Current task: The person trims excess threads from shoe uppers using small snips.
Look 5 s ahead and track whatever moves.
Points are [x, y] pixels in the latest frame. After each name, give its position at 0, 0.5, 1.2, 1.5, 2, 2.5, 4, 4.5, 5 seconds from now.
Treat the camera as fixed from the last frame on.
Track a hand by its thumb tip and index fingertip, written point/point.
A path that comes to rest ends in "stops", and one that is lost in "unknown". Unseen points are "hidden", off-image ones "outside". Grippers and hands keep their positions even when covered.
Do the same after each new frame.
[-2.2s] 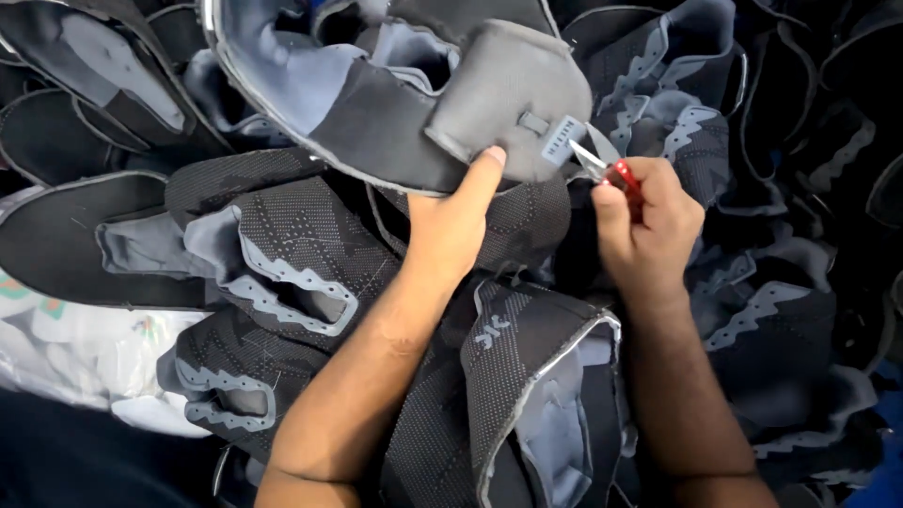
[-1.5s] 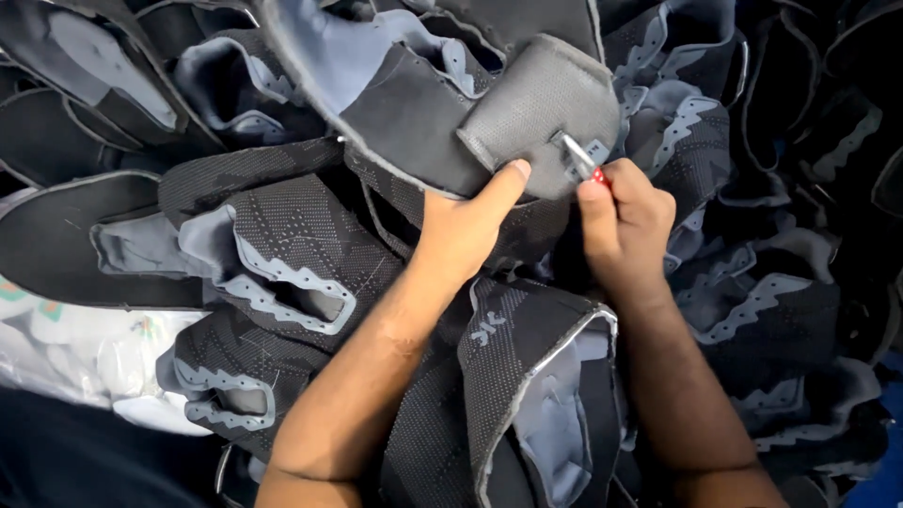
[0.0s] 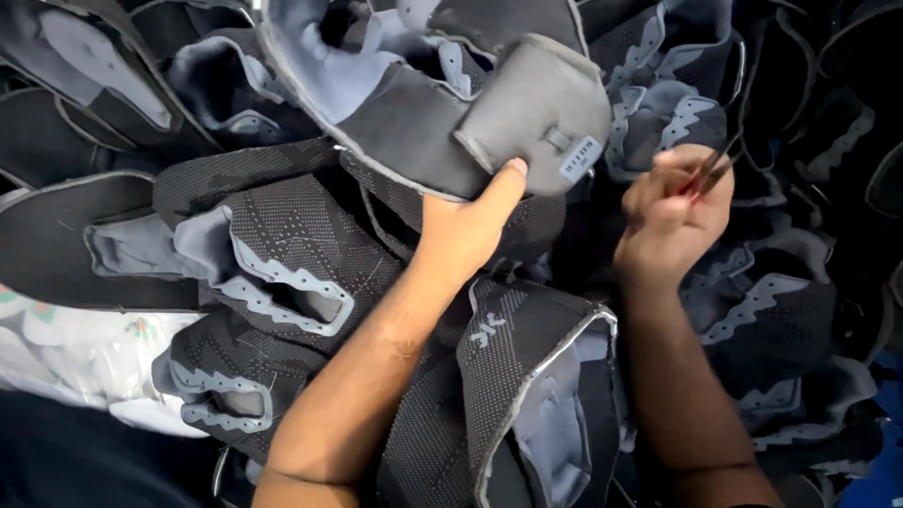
red-handled thread snips: [701, 179] [661, 157] [669, 179] [726, 287] [695, 175] hidden [684, 223] [617, 203] [735, 164]
black and grey knit shoe upper: [430, 82] [456, 77] [472, 85] [469, 83] [540, 101] [552, 205] [611, 108] [592, 114] [582, 177]
left hand: [517, 165]/[508, 128] [500, 169]/[489, 125] [503, 172]/[496, 130] [503, 169]/[495, 128] [508, 172]/[492, 124] [471, 159]/[456, 156] [550, 202]/[566, 183] [537, 213]/[542, 191] [524, 188]/[547, 160]
right hand: [677, 188]/[666, 171] [687, 181]/[654, 176] [692, 197]/[662, 178] [730, 279]/[691, 237] [695, 166]/[664, 148] [771, 240]/[632, 154] [635, 183]/[654, 187] [651, 186]/[581, 175] [702, 163]/[710, 109]

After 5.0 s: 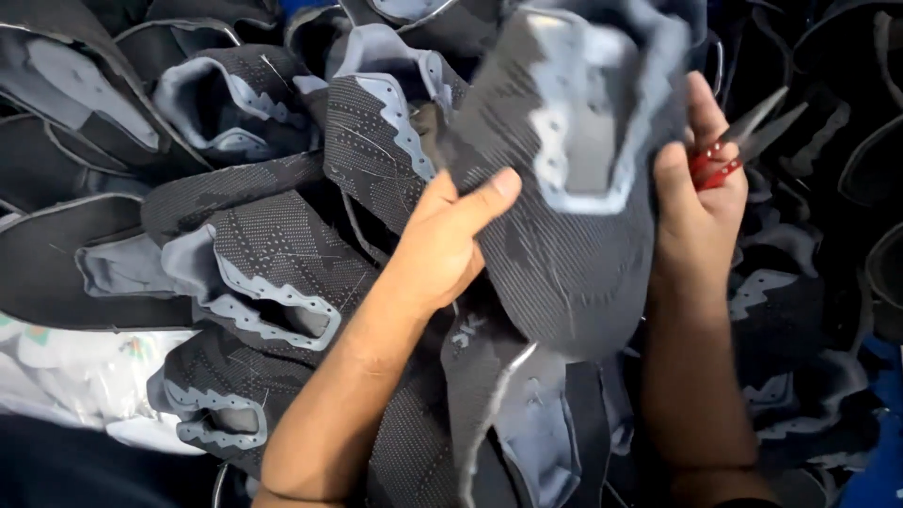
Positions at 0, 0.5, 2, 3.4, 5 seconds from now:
red-handled thread snips: [731, 150] [657, 154] [611, 172] [720, 168] hidden
black and grey knit shoe upper: [571, 169] [478, 110] [516, 123] [492, 107] hidden
left hand: [510, 184]/[534, 153] [470, 165]/[465, 126] [478, 181]/[481, 137] [469, 163]/[468, 115] unknown
right hand: [695, 150]/[703, 93] [658, 163]/[657, 162] [599, 187]/[607, 196] [743, 190]/[670, 170] unknown

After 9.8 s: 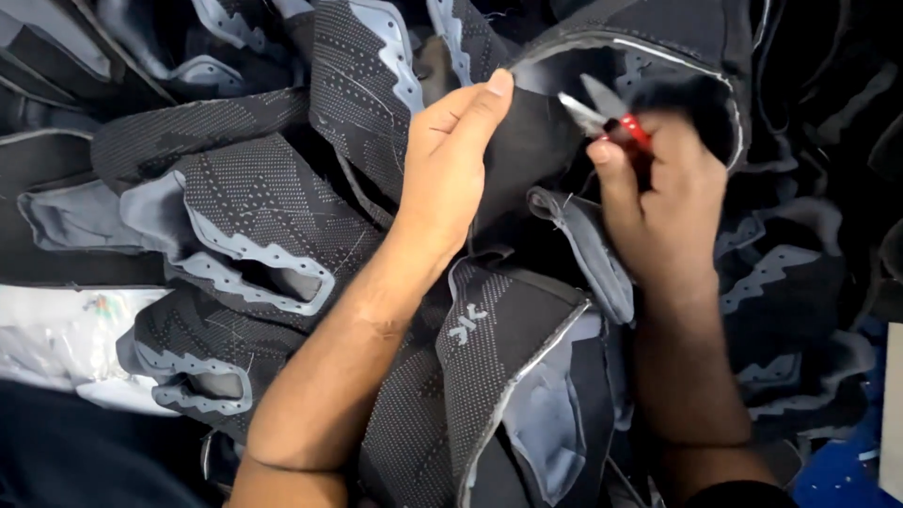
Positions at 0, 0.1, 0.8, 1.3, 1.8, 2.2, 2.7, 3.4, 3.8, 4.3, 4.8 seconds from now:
red-handled thread snips: [618, 127] [616, 130] [619, 134] [602, 138] [652, 192] [769, 183] [696, 129] [588, 169] [730, 125] [832, 147] [635, 140]
black and grey knit shoe upper: [628, 99] [629, 102] [630, 96] [640, 93] [677, 113] [441, 79] [454, 69] [447, 79] [455, 84] [462, 82] [441, 76]
left hand: [501, 87]/[530, 111] [494, 83]/[528, 108] [497, 88]/[533, 106] [515, 96]/[541, 124] [544, 144]/[572, 141] [468, 152]/[461, 94] [438, 88]/[455, 41] [402, 67]/[422, 29] [369, 51]/[428, 27] [351, 51]/[431, 35] [323, 42]/[420, 24]
right hand: [595, 145]/[628, 142] [590, 147]/[626, 143] [591, 153]/[625, 147] [580, 157]/[608, 154] [599, 209]/[608, 151] [791, 233]/[718, 138] [709, 147]/[662, 140] [585, 196]/[585, 197] [757, 130]/[687, 140] [774, 119]/[764, 121] [595, 145]/[650, 145]

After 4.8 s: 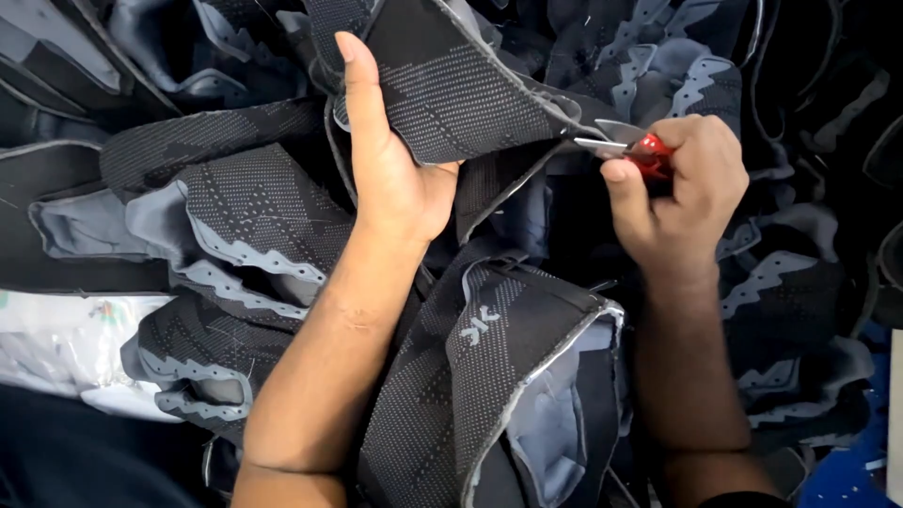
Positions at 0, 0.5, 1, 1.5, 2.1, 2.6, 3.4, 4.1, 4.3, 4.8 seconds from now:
red-handled thread snips: [635, 150] [621, 177] [683, 137] [739, 102] [691, 131] outside [772, 169] [613, 133] [615, 133] [608, 138]
black and grey knit shoe upper: [451, 85] [502, 104] [610, 51] hidden hidden hidden hidden hidden hidden hidden
black and grey knit shoe upper: [407, 91] [407, 91] [407, 91] [407, 91] outside outside [455, 10] [519, 40] stops
left hand: [342, 50]/[432, 36] [409, 69]/[489, 63] [551, 118]/[546, 61] [649, 324]/[662, 307] [405, 52]/[376, 26] [407, 61]/[416, 49] [450, 64]/[430, 16] [493, 78]/[487, 30] [494, 76]/[489, 30] [504, 86]/[496, 48]
right hand: [597, 153]/[649, 155] [585, 182]/[622, 132] [699, 144]/[678, 116] [756, 92]/[725, 86] [761, 73]/[728, 80] outside [719, 133]/[705, 108] [607, 143]/[609, 157] [609, 142]/[612, 156] [602, 149]/[606, 159]

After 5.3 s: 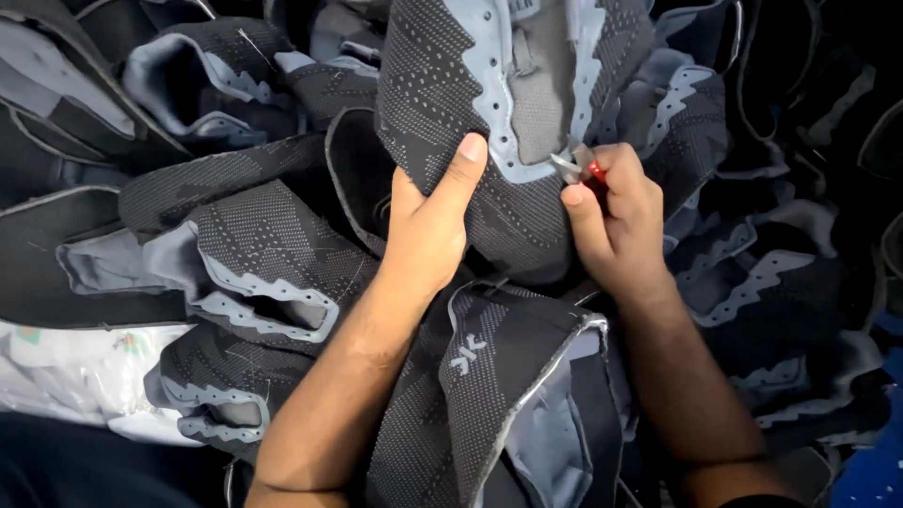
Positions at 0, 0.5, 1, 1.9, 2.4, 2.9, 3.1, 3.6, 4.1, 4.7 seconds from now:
red-handled thread snips: [587, 169] [604, 179] [579, 193] [631, 168] [622, 201] [659, 214] [659, 197] [626, 193] [593, 188] [596, 186]
black and grey knit shoe upper: [508, 120] [478, 113] [502, 112] [521, 121] [545, 142] [517, 142] [519, 148] [479, 146] [495, 154] [477, 165]
left hand: [472, 145]/[477, 114] [467, 151]/[453, 108] [495, 165]/[495, 138] [493, 166]/[499, 133] [482, 163]/[509, 138] [447, 140]/[490, 115] [458, 152]/[506, 133] [493, 157]/[483, 120] [511, 170]/[510, 149] [479, 152]/[482, 119]
right hand: [568, 181]/[584, 176] [600, 191]/[601, 187] [552, 208]/[580, 200] [619, 199]/[600, 202] [586, 169]/[639, 99] [610, 189]/[603, 177] [609, 186]/[607, 180] [607, 199]/[626, 185] [578, 196]/[592, 192] [590, 199]/[599, 201]

